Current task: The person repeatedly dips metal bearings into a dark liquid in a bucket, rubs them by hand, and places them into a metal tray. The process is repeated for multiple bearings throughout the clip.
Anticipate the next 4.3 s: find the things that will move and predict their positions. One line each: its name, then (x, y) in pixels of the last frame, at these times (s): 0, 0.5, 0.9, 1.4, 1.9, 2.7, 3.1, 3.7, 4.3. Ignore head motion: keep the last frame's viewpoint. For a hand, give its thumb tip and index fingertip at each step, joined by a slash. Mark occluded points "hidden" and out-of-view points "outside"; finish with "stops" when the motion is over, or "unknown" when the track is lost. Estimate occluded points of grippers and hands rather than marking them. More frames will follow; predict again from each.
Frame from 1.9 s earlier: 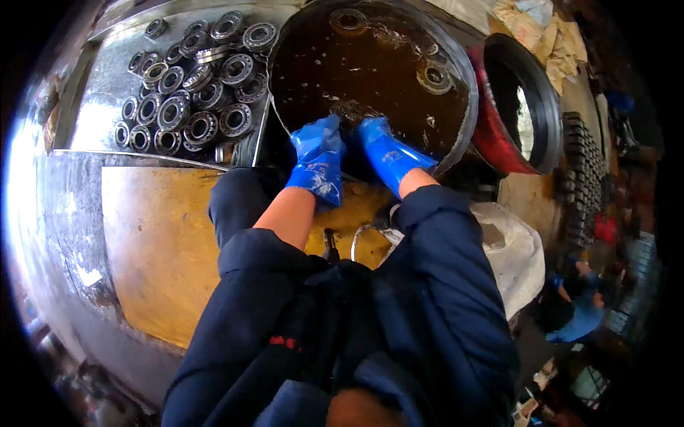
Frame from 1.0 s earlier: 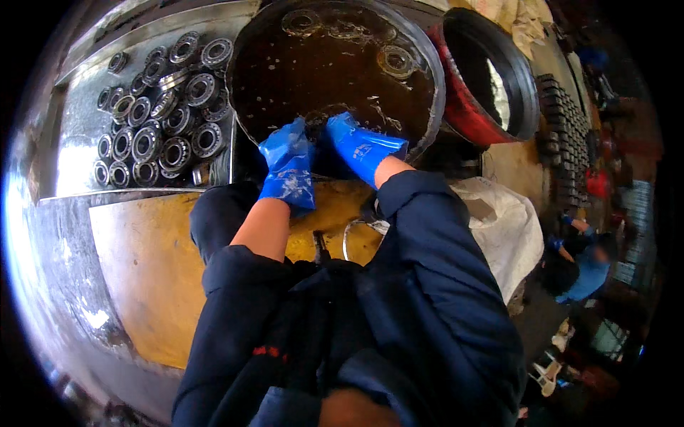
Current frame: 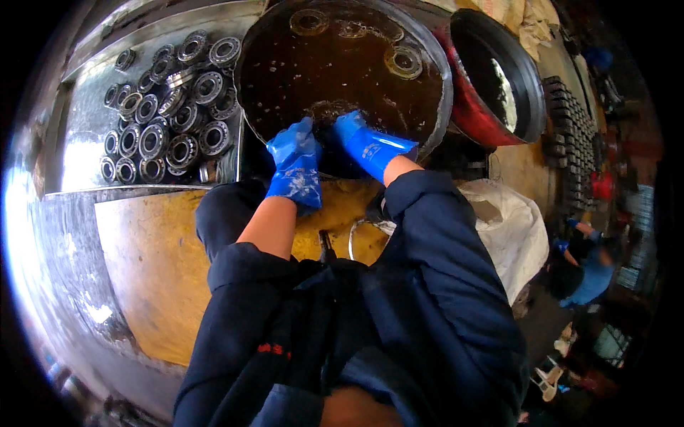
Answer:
steel roller bearing: hidden hidden hidden hidden hidden (377, 109) (378, 106) (387, 102) (354, 105)
left hand: (307, 134)/(309, 124) (301, 138)/(303, 121) (309, 136)/(310, 121) (311, 137)/(312, 125) (309, 135)/(310, 123) (302, 132)/(302, 120) (303, 135)/(298, 124) (308, 135)/(301, 118) (313, 67)/(345, 88)
right hand: (341, 136)/(342, 131) (325, 139)/(329, 132) (332, 131)/(338, 125) (343, 134)/(344, 130) (334, 135)/(342, 132) (398, 112)/(390, 115) (398, 110)/(390, 115) (407, 112)/(398, 109) (380, 108)/(368, 107)

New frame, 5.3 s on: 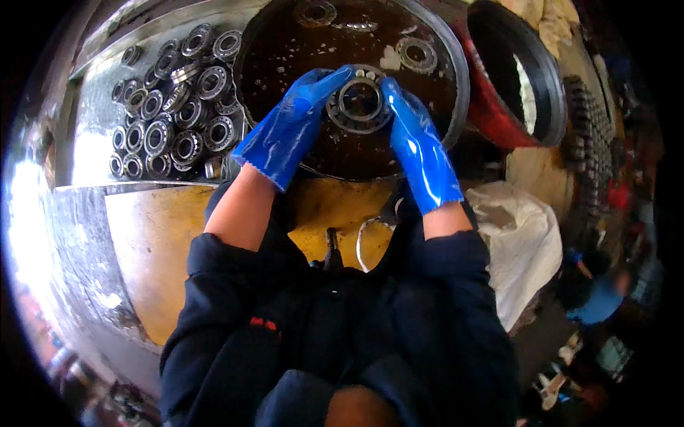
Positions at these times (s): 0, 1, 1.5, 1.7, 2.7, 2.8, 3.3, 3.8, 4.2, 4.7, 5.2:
steel roller bearing: (360, 99) (344, 77) (347, 79) (355, 89) (176, 116) (173, 117) (162, 125) stops
steel roller bearing with brass cage: (416, 54) (416, 54) (416, 54) (416, 54) (416, 54) (416, 54) (416, 54) (421, 52) (387, 66) (351, 121) hidden
left hand: (350, 81)/(353, 75) (358, 92)/(351, 71) (358, 77)/(355, 65) (357, 79)/(356, 70) (178, 105)/(169, 90) (203, 88)/(196, 67) (290, 59)/(297, 44) (295, 30)/(299, 36) (274, 39)/(284, 22) (221, 57)/(250, 18) (221, 45)/(251, 14)
right hand: (391, 82)/(379, 84) (381, 61)/(368, 55) (377, 57)/(370, 58) (386, 71)/(372, 66) (364, 101)/(359, 96) (367, 104)/(362, 102) (400, 85)/(416, 61) (411, 69)/(417, 47) (393, 86)/(398, 70) (356, 132)/(365, 127) (351, 141)/(362, 130)

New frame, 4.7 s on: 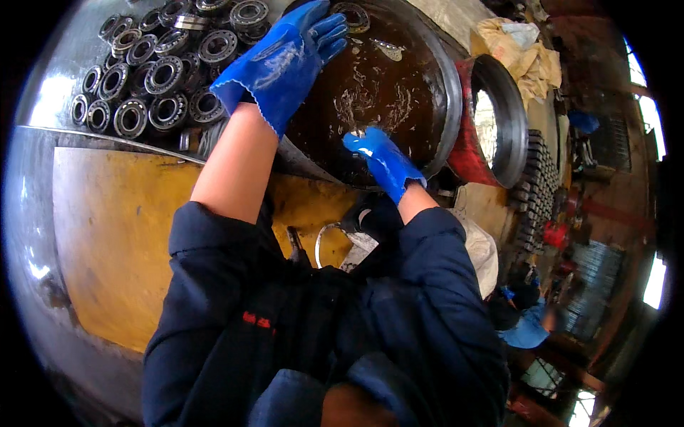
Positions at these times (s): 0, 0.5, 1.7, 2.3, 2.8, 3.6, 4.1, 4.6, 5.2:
left hand: (324, 29)/(351, 7) (326, 17)/(346, 2) (327, 20)/(348, 18) (327, 16)/(345, 17) (318, 4)/(335, 1) (326, 1)/outside outside outside outside

